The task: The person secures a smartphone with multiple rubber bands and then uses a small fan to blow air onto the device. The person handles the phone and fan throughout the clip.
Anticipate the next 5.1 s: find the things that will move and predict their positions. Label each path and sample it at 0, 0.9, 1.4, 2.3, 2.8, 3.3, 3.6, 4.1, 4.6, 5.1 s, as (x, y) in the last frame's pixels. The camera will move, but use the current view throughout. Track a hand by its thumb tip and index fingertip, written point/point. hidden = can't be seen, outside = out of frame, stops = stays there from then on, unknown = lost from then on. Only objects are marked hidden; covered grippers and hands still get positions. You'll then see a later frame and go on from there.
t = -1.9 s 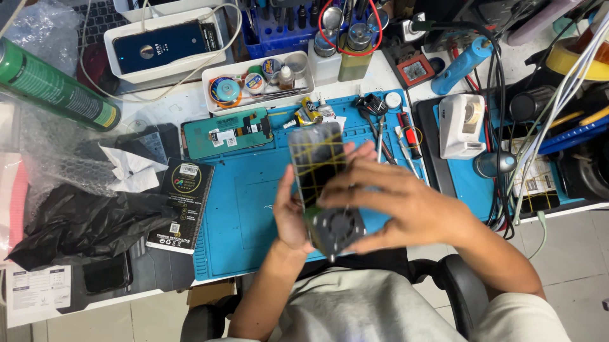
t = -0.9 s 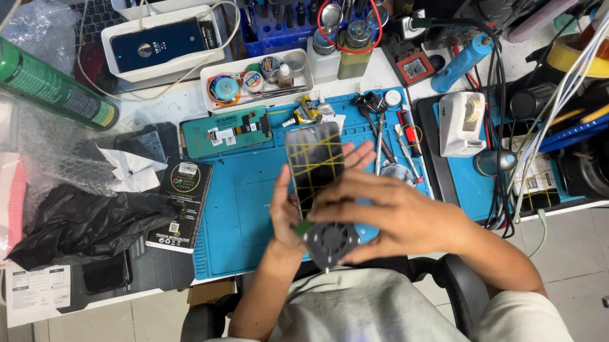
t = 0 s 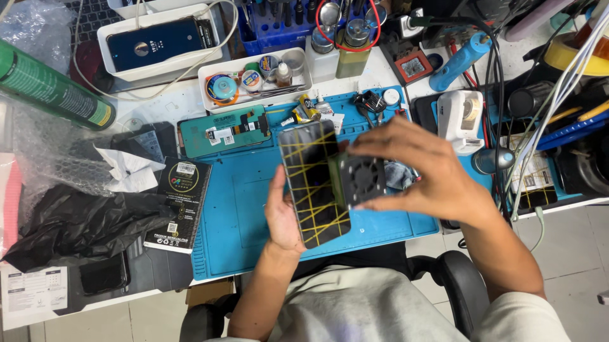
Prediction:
white smartphone wrapped in yellow rubber bands: (314, 183) (336, 206) (321, 183) (326, 180) (329, 177) (338, 184) (336, 185) (337, 191) (343, 194) (338, 180)
small green and black fan: (358, 179) (343, 166) (365, 237) (367, 193) (360, 211) (418, 132) (418, 141) (419, 132) (444, 157) (392, 194)
left hand: (280, 164)/(333, 159) (307, 174)/(347, 164) (317, 175)/(310, 153) (292, 179)/(330, 165) (294, 170)/(326, 159) (336, 204)/(359, 157) (361, 217)/(360, 163) (355, 230)/(359, 168) (365, 221)/(365, 181) (324, 202)/(330, 159)
right hand: (363, 211)/(357, 149) (343, 199)/(343, 133) (381, 265)/(355, 209) (373, 220)/(369, 158) (368, 235)/(356, 177) (405, 163)/(439, 75) (410, 173)/(440, 86) (407, 165)/(448, 76) (433, 200)/(461, 96) (367, 210)/(411, 159)

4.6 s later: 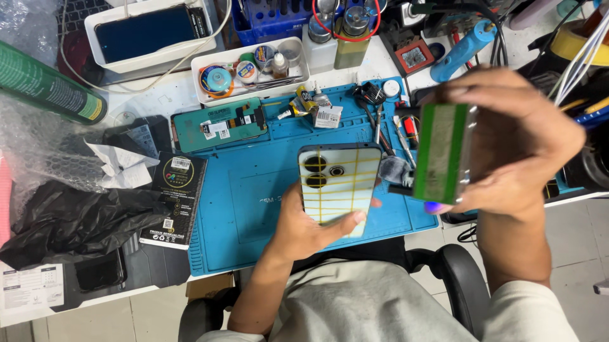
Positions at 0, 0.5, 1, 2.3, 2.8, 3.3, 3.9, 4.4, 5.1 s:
white smartphone wrapped in yellow rubber bands: (339, 189) (334, 175) (315, 162) (302, 163) (339, 188) (325, 181) (320, 177) (329, 181) (317, 176)
small green and black fan: (443, 153) (389, 189) (415, 176) (371, 235) (415, 149) (358, 229) (330, 263) (343, 232) (334, 261)
left hand: (361, 217)/(362, 175) (319, 198)/(326, 153) (276, 142)/(332, 123) (262, 165)/(311, 130) (307, 189)/(344, 165) (295, 185)/(326, 156) (292, 173)/(325, 146) (303, 177)/(332, 147) (287, 168)/(330, 153)
right hand: (432, 198)/(463, 87) (363, 206)/(409, 153) (417, 213)/(426, 140) (367, 274)/(386, 195) (400, 174)/(443, 109) (356, 268)/(365, 196) (330, 278)/(329, 232) (340, 265)/(344, 203) (334, 287)/(333, 231)

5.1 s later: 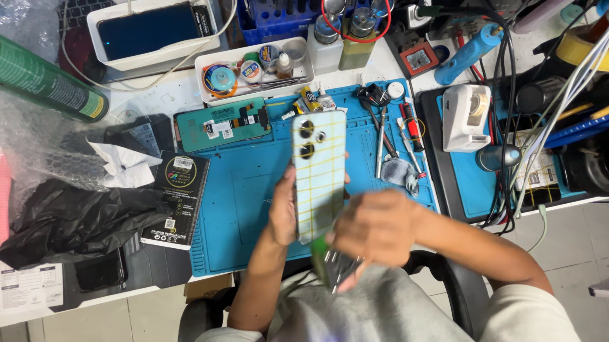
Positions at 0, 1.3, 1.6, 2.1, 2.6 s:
white smartphone wrapped in yellow rubber bands: (320, 176) (324, 172) (336, 198) (320, 173) (318, 169)
small green and black fan: (336, 261) (338, 261) (379, 166) (348, 251) (361, 232)
left hand: (289, 168)/(332, 153) (294, 163)/(345, 155) (307, 178)/(345, 175) (291, 164)/(340, 150) (287, 158)/(340, 147)
right hand: (336, 287)/(335, 231) (336, 286)/(338, 229) (361, 196)/(392, 131) (344, 272)/(351, 220) (361, 273)/(364, 201)

